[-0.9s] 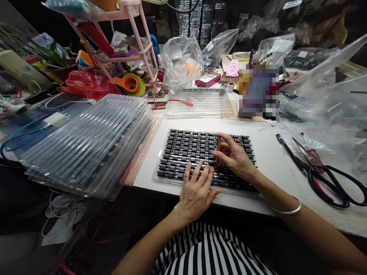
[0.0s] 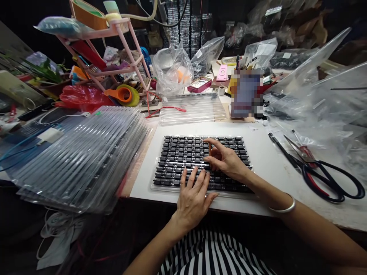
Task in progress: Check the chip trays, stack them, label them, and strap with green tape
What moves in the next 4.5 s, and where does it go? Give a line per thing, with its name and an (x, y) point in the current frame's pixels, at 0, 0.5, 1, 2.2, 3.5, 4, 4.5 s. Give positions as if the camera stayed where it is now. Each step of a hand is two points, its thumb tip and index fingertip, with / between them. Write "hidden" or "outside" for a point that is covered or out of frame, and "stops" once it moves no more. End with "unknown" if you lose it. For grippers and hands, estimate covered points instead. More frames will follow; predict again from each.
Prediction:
orange utility knife: (210, 156) (217, 149) (215, 154) (292, 165) (271, 155) (261, 153) (261, 154)
left hand: (216, 192)/(211, 174) (215, 191)/(211, 173) (216, 191)/(212, 173) (234, 208)/(234, 178) (266, 205)/(257, 176) stops
right hand: (205, 158)/(202, 142) (214, 149)/(214, 135) (211, 154)/(210, 142) (291, 162)/(296, 148) (271, 156)/(270, 134) (259, 154)/(256, 135) (259, 154)/(254, 136)

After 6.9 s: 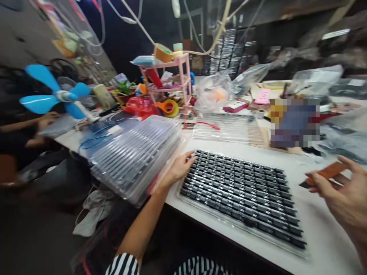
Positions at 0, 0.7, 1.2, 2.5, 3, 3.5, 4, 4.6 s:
orange utility knife: hidden (323, 176) hidden (317, 183) (347, 229) (351, 241) stops
left hand: (196, 158)/(196, 151) (205, 158)/(199, 146) (199, 153)/(196, 145) (189, 174)/(189, 162) (186, 192)/(185, 174) (197, 202)/(191, 176) (198, 203)/(192, 177) (239, 250)/(246, 221)

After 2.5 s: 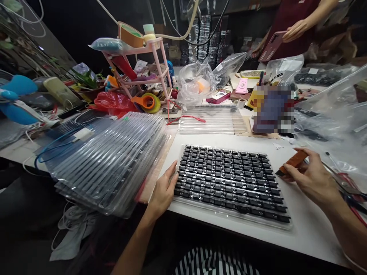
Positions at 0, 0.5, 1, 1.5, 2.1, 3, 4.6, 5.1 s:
orange utility knife: (292, 163) (319, 199) (322, 208) (321, 209) (323, 210) (329, 211) hidden (322, 197)
left hand: (178, 174)/(176, 161) (176, 193)/(174, 175) (190, 201)/(180, 176) (191, 202)/(182, 176) (235, 239)/(239, 210) (251, 235)/(254, 207) (187, 202)/(175, 174) (185, 173)/(181, 157)
right hand: (282, 165)/(294, 150) (296, 197)/(339, 183) (307, 202)/(339, 193) (303, 203)/(332, 192) (306, 203)/(336, 194) (312, 206)/(336, 194) unknown

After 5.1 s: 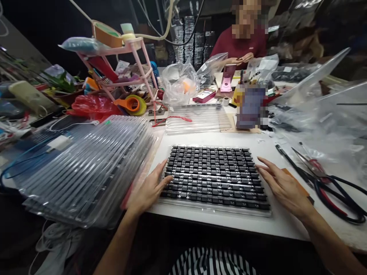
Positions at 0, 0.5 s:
left hand: (171, 175)/(167, 158) (160, 155)/(162, 149)
right hand: (260, 170)/(256, 158) (275, 163)/(267, 152)

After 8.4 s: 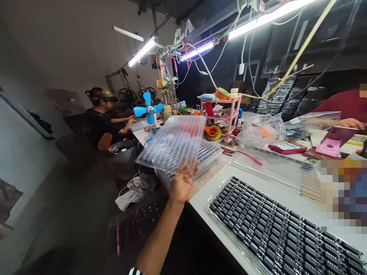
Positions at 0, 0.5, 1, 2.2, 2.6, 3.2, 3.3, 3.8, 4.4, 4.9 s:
clear tray of black chips: (278, 233) (278, 233) (278, 233) (278, 233) (278, 233) (278, 233) (278, 233) (272, 229) (272, 237) outside
clear ribbed tray lid with green sticker: (174, 144) (231, 159) (263, 197) (271, 230) (274, 235) (274, 234) (272, 233) (268, 227) (267, 233) outside
left hand: (189, 167)/(188, 157) (212, 193)/(216, 183) (209, 192)/(207, 174) (214, 188)/(214, 193) (215, 187)/(215, 193) (218, 189)/(219, 183) (217, 189)/(220, 183) (229, 191)/(230, 182) (228, 189)/(230, 185) (276, 224)/(275, 214)

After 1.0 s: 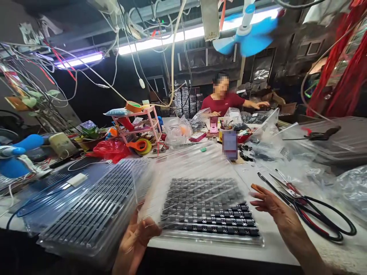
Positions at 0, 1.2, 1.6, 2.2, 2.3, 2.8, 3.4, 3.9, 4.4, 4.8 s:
clear tray of black chips: (208, 208) (208, 208) (208, 208) (208, 208) (208, 208) (205, 205) (207, 212) (253, 258) outside outside
clear ribbed tray lid with green sticker: (192, 186) (205, 207) (209, 208) (208, 207) (208, 207) (205, 204) (206, 210) (246, 255) outside outside
left hand: (148, 220)/(143, 200) (157, 207)/(160, 212) (159, 205)/(162, 210) (162, 205)/(163, 197) (162, 205)/(163, 196) (173, 198)/(172, 189) (171, 197)/(173, 192) (207, 199)/(206, 190) (258, 241)/(250, 230) outside
right hand: (266, 197)/(256, 187) (248, 216)/(248, 201) unknown

